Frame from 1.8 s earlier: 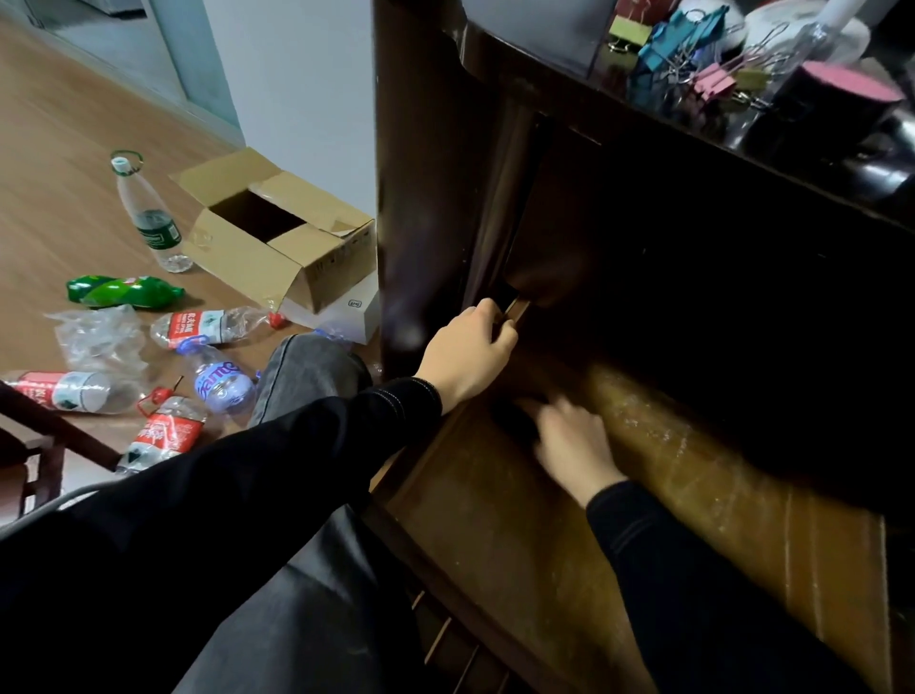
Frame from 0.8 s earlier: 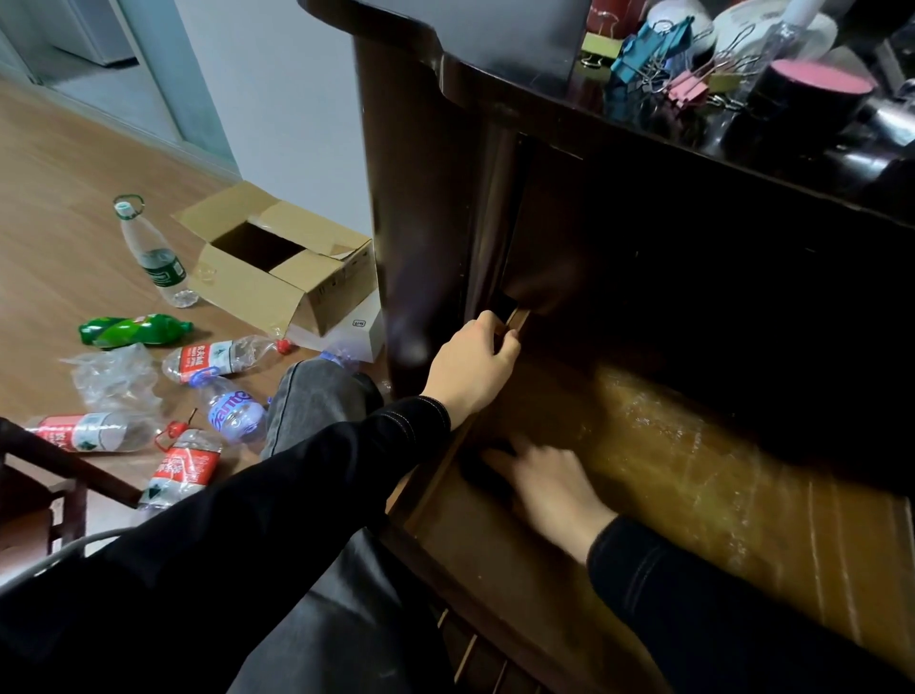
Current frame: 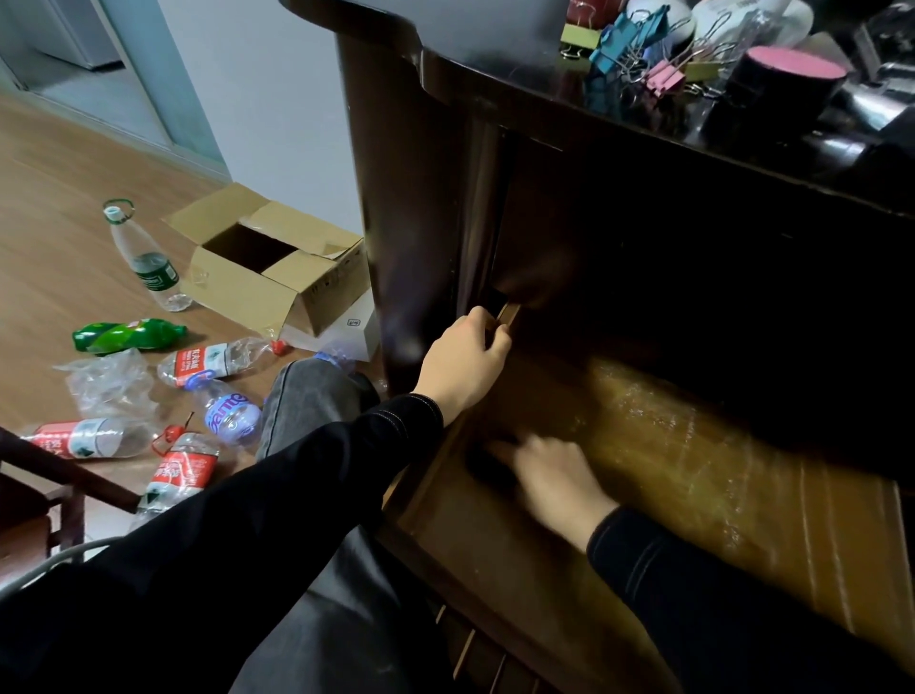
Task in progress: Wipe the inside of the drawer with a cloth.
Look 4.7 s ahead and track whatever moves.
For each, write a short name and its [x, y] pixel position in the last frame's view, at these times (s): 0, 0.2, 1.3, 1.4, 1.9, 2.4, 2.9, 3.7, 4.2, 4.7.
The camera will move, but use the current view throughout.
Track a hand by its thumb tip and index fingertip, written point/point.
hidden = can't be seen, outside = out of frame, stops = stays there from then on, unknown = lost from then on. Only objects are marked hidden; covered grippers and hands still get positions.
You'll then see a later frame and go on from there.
purple cloth: [493, 462] [501, 477] [478, 520] [474, 528] [480, 474] [441, 529] [463, 550] [447, 554] [462, 535] [434, 541]
right hand: [521, 463]/[480, 428] [529, 500]/[491, 455] [511, 533]/[464, 500] [506, 525]/[452, 497] [505, 480]/[468, 438] [453, 527]/[422, 507] [472, 541]/[447, 541] [462, 546]/[422, 528] [464, 545]/[460, 533] [450, 545]/[415, 509]

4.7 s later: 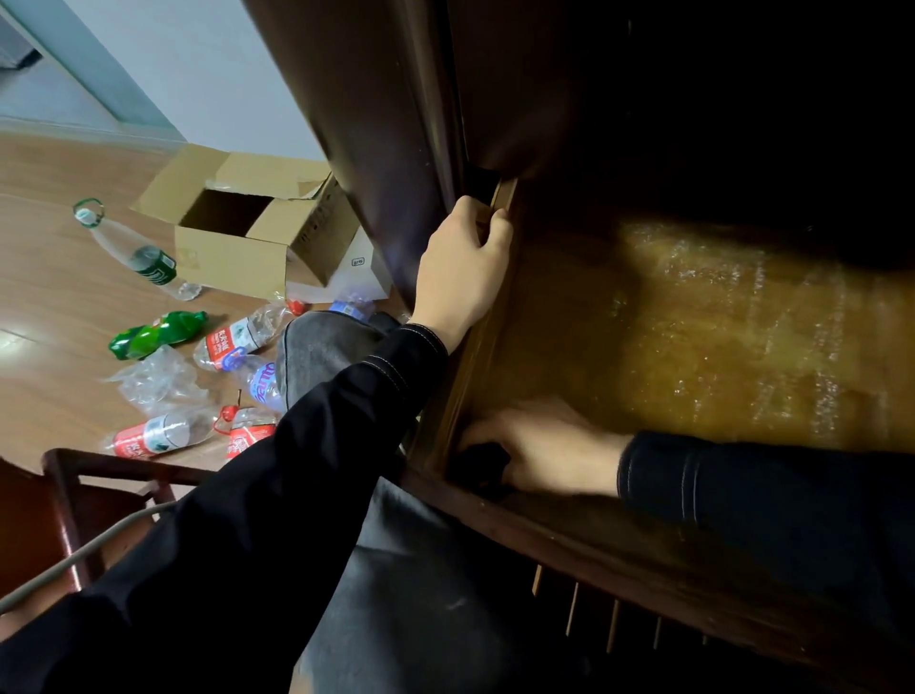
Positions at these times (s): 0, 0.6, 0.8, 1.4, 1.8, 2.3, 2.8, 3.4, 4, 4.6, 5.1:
purple cloth: [482, 467] [530, 420] [523, 420] [485, 477] [484, 476] [537, 397] [514, 404] [504, 406] [521, 400] [514, 402] [498, 414]
right hand: [500, 467]/[455, 439] [517, 432]/[546, 421] [494, 443]/[523, 421] [499, 458]/[473, 468] [504, 477]/[456, 466] [526, 351]/[531, 349] [564, 431]/[558, 439] [489, 476]/[483, 476] [520, 443]/[495, 460] [509, 469]/[491, 481] [527, 461]/[510, 398]

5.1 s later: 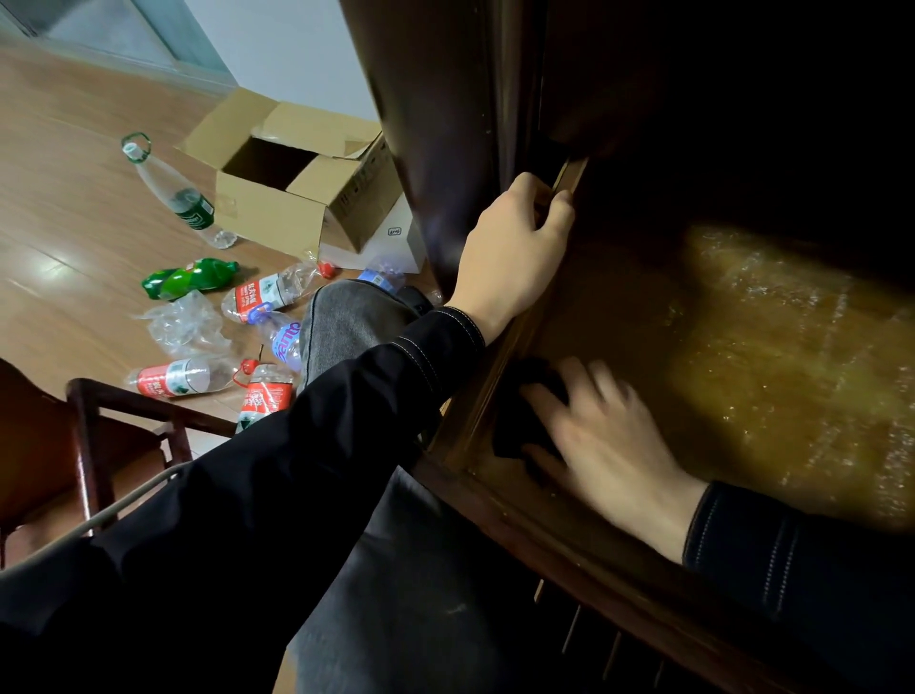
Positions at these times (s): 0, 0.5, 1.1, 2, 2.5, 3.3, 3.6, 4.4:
purple cloth: [526, 412] [510, 462] [507, 447] [521, 467] [495, 470] [492, 468] [621, 520] [542, 460]
right hand: [550, 467]/[541, 398] [542, 462]/[542, 467] [532, 477]/[490, 453] [511, 456]/[469, 437] [540, 479]/[557, 488] [502, 467]/[498, 471] [557, 491]/[502, 446] [577, 472]/[549, 476]

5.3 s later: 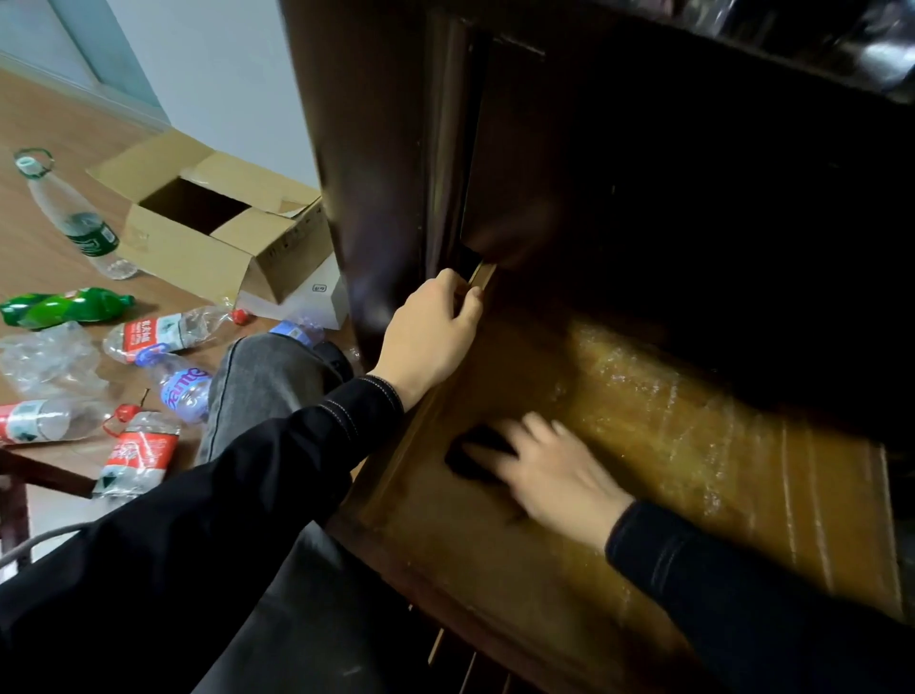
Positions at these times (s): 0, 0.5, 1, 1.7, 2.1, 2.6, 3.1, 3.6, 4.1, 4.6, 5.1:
purple cloth: [479, 454] [546, 360] [577, 345] [575, 384] [597, 356] [604, 359] [582, 407] [576, 357] [613, 362] [585, 340] [630, 359]
right hand: [511, 474]/[466, 434] [560, 380]/[532, 336] [567, 327]/[565, 305] [568, 390]/[562, 359] [578, 335]/[574, 309] [594, 346]/[590, 330] [543, 377]/[564, 384] [566, 386]/[561, 336] [600, 357]/[613, 346] [586, 344]/[584, 328] [634, 375]/[627, 361]

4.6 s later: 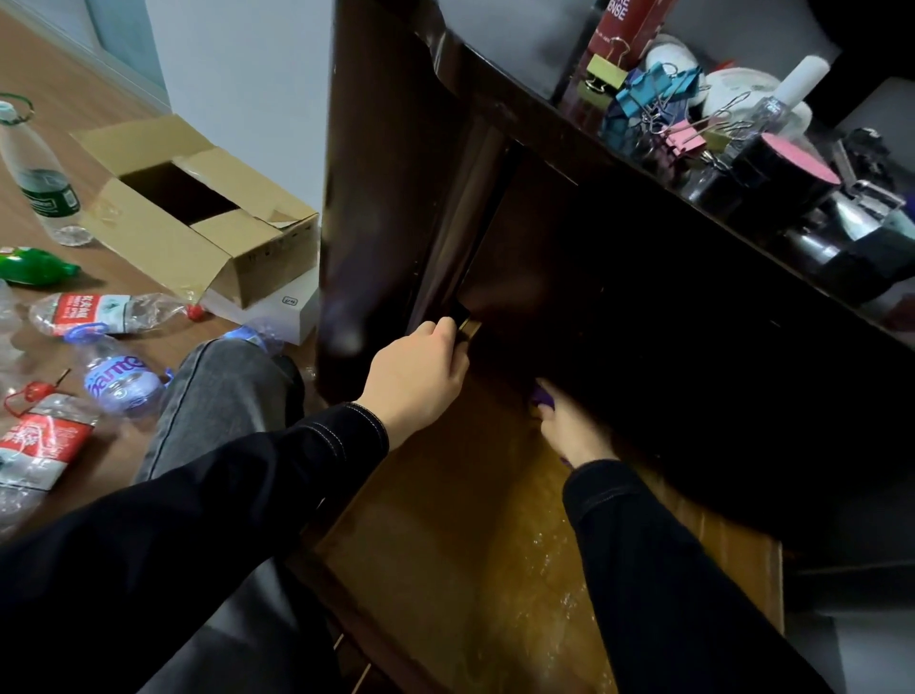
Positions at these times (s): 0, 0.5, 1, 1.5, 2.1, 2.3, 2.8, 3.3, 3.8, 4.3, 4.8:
purple cloth: [545, 405] [581, 429] [570, 426] [536, 441] [477, 518] [486, 568] [529, 565] [527, 584] [539, 566] [581, 474] [610, 453]
left hand: [466, 342]/[446, 343] [465, 342]/[446, 346] [464, 343]/[448, 342] [464, 349]/[452, 336] [472, 415]/[503, 400] [473, 431]/[501, 418] [457, 487]/[502, 449] [456, 486]/[503, 448] [458, 485]/[506, 445] stops
right hand: [545, 409]/[545, 393] [583, 446]/[578, 431] [574, 441]/[568, 420] [545, 458]/[530, 421] [500, 536]/[470, 508] [513, 581]/[468, 556] [548, 571]/[504, 548] [546, 590]/[502, 565] [549, 583]/[521, 538] [586, 502]/[579, 457] [610, 460]/[611, 448]

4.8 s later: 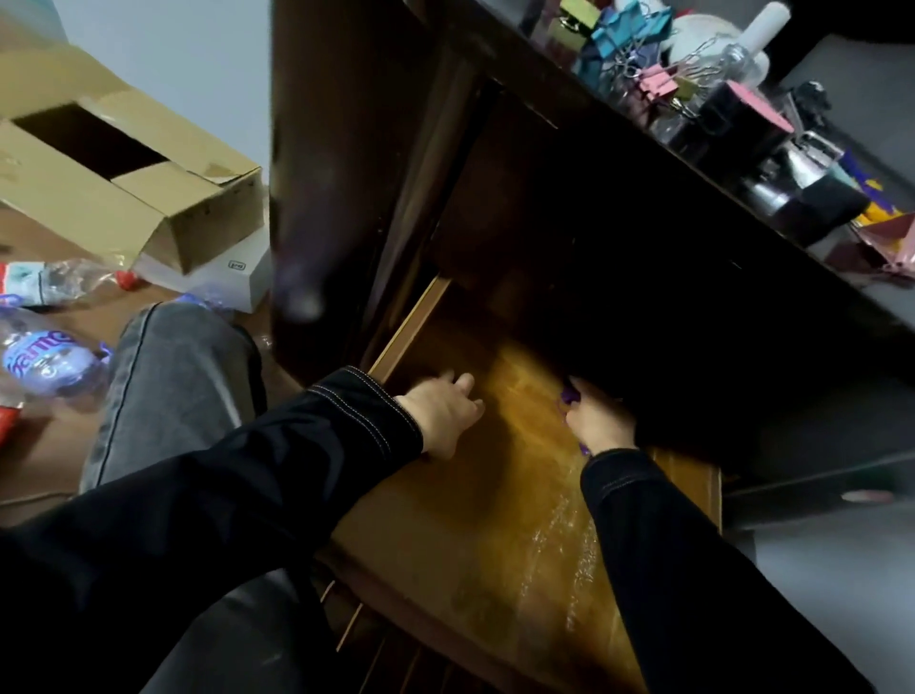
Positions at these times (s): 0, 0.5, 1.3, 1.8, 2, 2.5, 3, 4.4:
purple cloth: [573, 402] [555, 394] [569, 416] [511, 469] [447, 587] [389, 563] [395, 569] [515, 530]
left hand: [437, 436]/[479, 396] [436, 432]/[481, 394] [434, 435]/[476, 399] [432, 431]/[474, 400] [430, 430]/[475, 400] [429, 436]/[474, 403] [430, 434]/[474, 401] [514, 547]/[538, 526]
right hand: [573, 409]/[574, 398] [558, 409]/[550, 383] [574, 422]/[563, 389] [521, 472]/[484, 450] [482, 585]/[438, 596] [425, 555]/[378, 558] [431, 560]/[396, 559] [659, 492]/[644, 484]

